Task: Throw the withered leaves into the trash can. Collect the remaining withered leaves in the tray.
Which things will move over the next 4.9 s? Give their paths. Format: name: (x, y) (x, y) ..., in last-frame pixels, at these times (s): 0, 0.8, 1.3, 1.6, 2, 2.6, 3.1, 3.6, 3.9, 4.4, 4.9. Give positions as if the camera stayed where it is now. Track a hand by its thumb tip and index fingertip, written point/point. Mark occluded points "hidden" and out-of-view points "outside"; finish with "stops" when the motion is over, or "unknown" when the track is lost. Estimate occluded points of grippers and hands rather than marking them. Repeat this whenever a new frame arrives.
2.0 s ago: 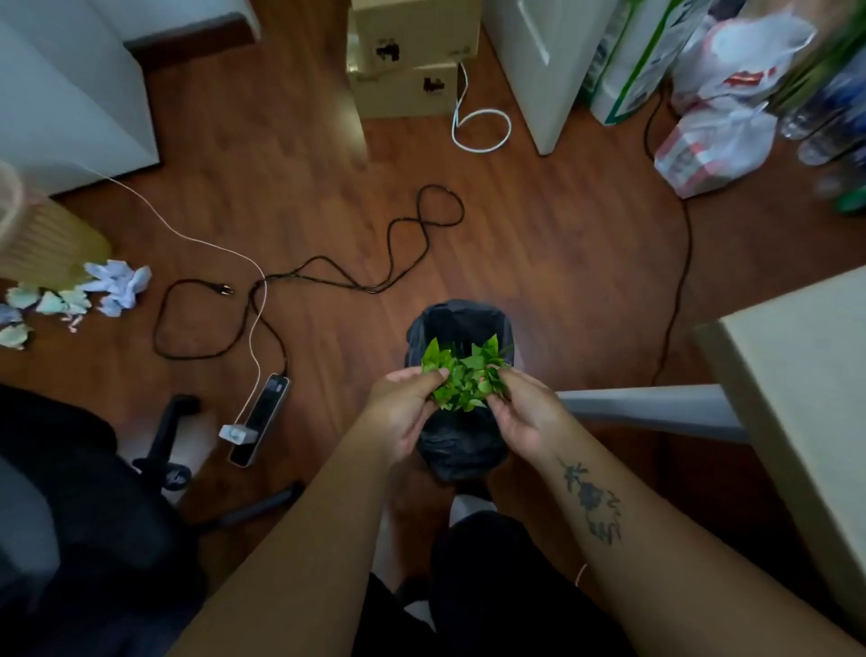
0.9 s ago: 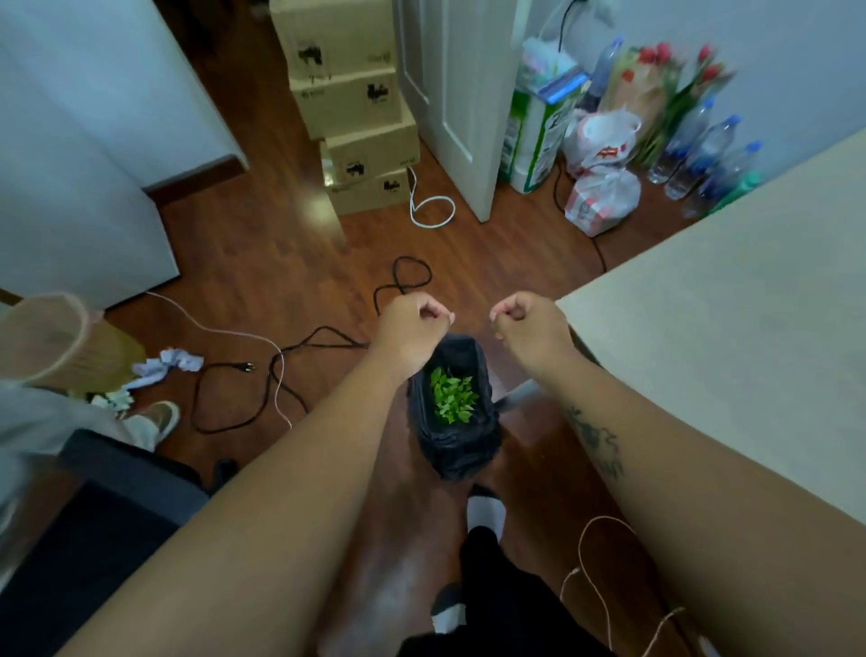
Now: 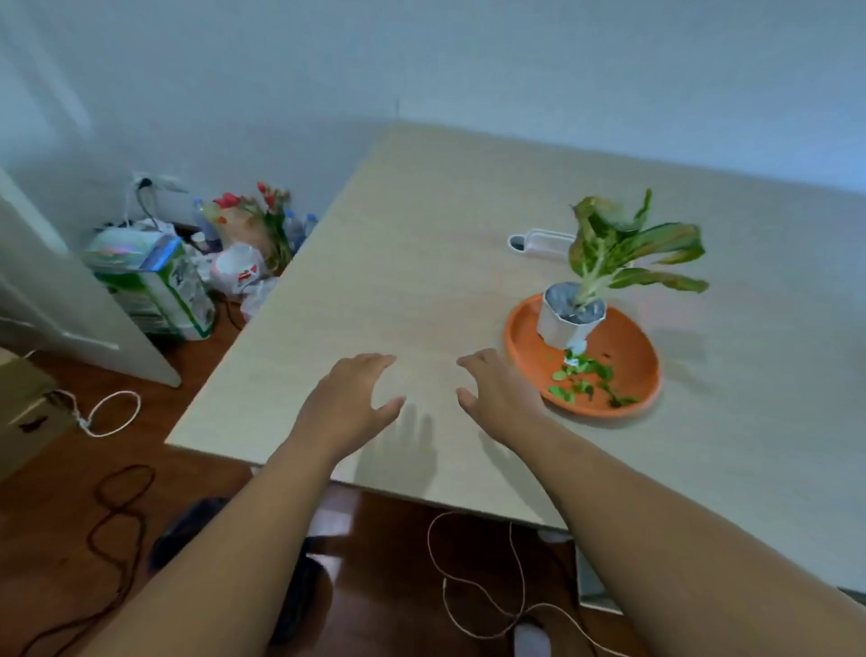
small handful of green leaves: (568, 379) (604, 364) (616, 368) (605, 386) (608, 384) (598, 380) (603, 383) (601, 386) (611, 369) (585, 347) (453, 375)
small handful of green leaves: (605, 383) (638, 369) (638, 382) (650, 381) (643, 383) (645, 380) (640, 388) (637, 383) (653, 373) (649, 346) (516, 363)
left hand: (405, 392)/(394, 350) (594, 379)/(571, 344) (611, 379)/(598, 368) (604, 399)/(585, 373) (598, 397)/(596, 379) (591, 399)/(581, 370) (589, 392)/(586, 385) (583, 395)/(583, 388) (596, 379)/(595, 375) (570, 352)/(567, 351) (442, 375)/(443, 371)
right hand: (460, 388)/(460, 358) (619, 391)/(610, 365) (613, 376)/(592, 356) (635, 392)/(612, 371) (625, 403)/(609, 388) (616, 403)/(603, 377) (620, 393)/(608, 390) (623, 400)/(607, 396) (625, 373)/(619, 371) (620, 343)/(617, 343) (494, 357)/(502, 355)

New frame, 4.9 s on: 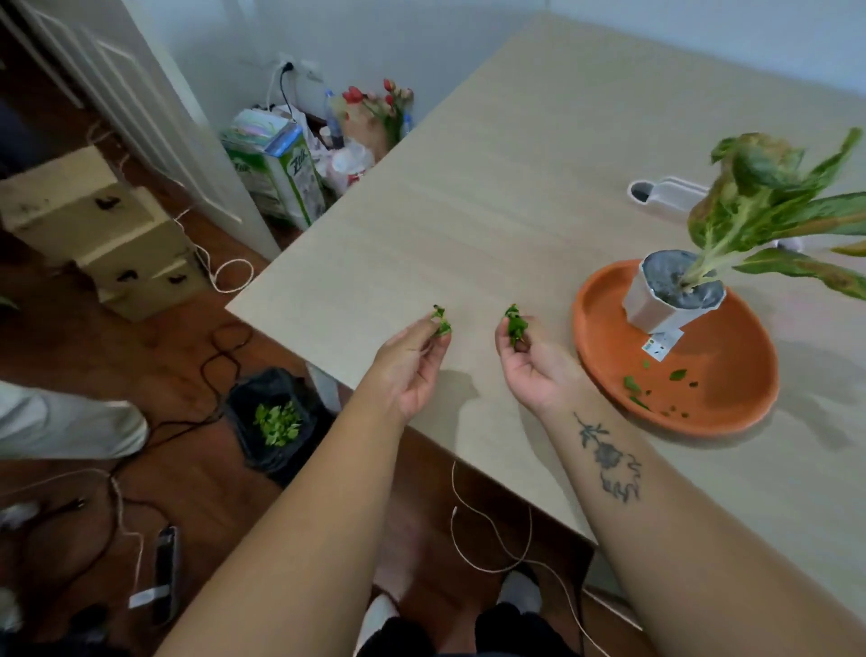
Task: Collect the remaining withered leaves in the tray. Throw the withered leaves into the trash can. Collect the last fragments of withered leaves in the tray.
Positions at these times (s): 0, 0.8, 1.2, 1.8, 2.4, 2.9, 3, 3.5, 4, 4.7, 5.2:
small handful of green leaves: (441, 321) (101, 414) (163, 406) hidden hidden hidden hidden hidden hidden hidden hidden
small handful of green leaves: (516, 326) (181, 371) (210, 379) hidden hidden hidden hidden hidden hidden hidden hidden
small leaf fragments: (678, 375) (678, 375) (678, 375) (678, 375) (678, 375) (678, 375) (678, 375) (678, 375) (678, 375) (694, 376) (675, 398)
left hand: (442, 319)/(444, 315) (95, 411)/(104, 405) (162, 406)/(165, 401) (225, 423)/(236, 427) (138, 388)/(142, 385) (151, 347)/(153, 349) (189, 340)/(189, 342) (498, 331)/(496, 327) (621, 384)/(616, 362) (628, 400)/(625, 391) (620, 395)/(625, 396)
right hand: (511, 314)/(516, 314) (168, 361)/(169, 358) (204, 377)/(200, 372) (253, 402)/(260, 406) (170, 359)/(168, 356) (214, 326)/(202, 327) (262, 317)/(251, 319) (559, 347)/(554, 342) (666, 380)/(664, 357) (689, 382)/(679, 382) (671, 408)/(661, 407)

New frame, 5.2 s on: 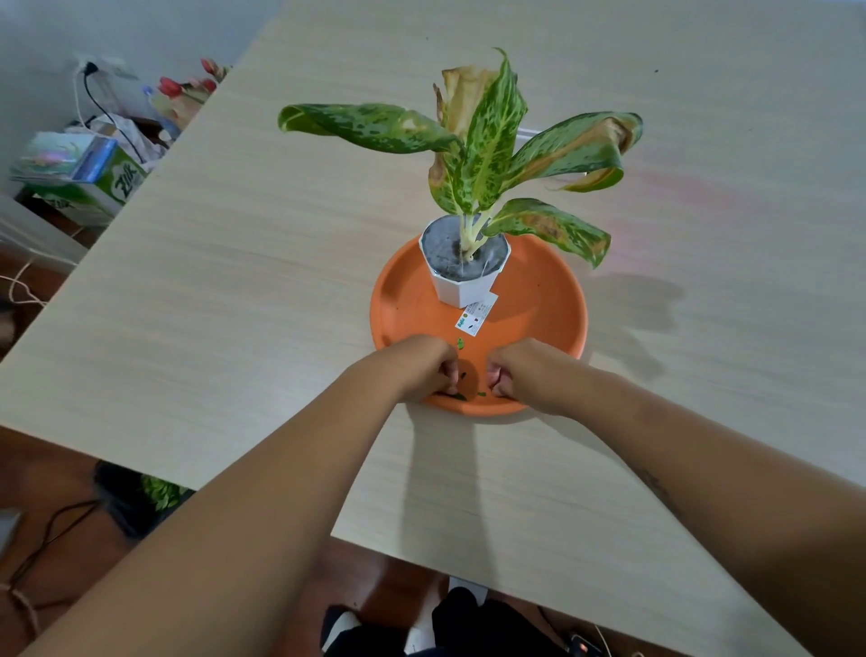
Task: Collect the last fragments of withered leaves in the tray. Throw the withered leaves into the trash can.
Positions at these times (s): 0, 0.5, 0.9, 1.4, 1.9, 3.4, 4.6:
small leaf fragments: (455, 396) (454, 393) (453, 394) (444, 355) (463, 354) (457, 383) outside
small leaf fragments: (495, 378) (492, 383) (479, 383) (468, 369) (501, 354) (501, 363) outside
left hand: (449, 385)/(453, 385) (446, 362)/(448, 369) (450, 393)/(457, 385) (442, 348)/(441, 353) (460, 343)/(456, 337) (456, 367)/(454, 370) outside
right hand: (503, 385)/(494, 386) (499, 380)/(494, 386) (483, 379)/(475, 386) (475, 372)/(469, 369) (498, 351)/(496, 356) (495, 360)/(500, 364) outside

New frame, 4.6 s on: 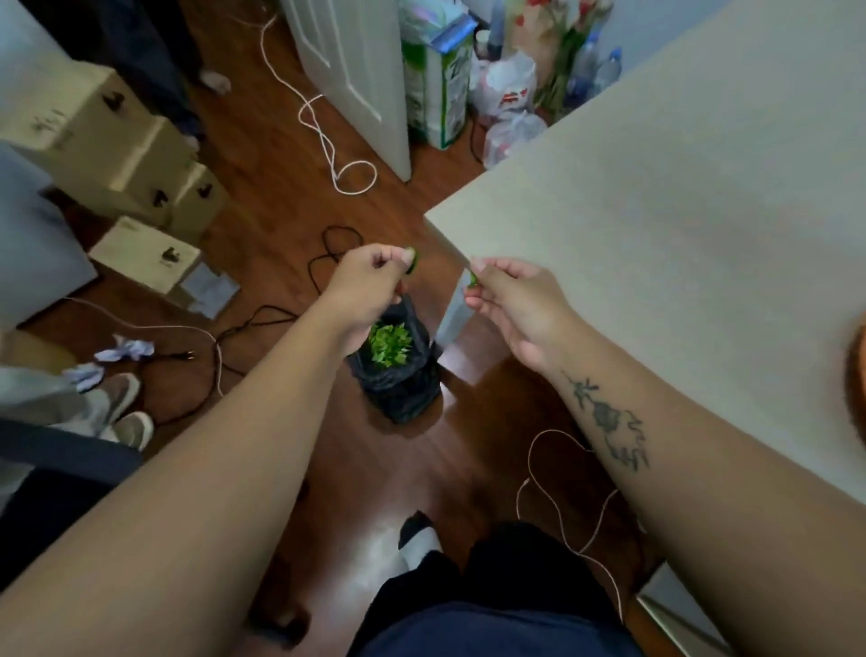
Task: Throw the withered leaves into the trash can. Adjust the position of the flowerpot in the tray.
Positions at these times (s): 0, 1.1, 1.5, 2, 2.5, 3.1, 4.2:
left hand: (412, 252)/(416, 265) (369, 328)/(365, 331) (346, 267)/(343, 280) (534, 260)/(529, 266) (861, 400)/(865, 347) outside outside
right hand: (471, 264)/(471, 269) (392, 321)/(394, 321) (380, 280)/(378, 286) (601, 278)/(592, 287) outside outside outside

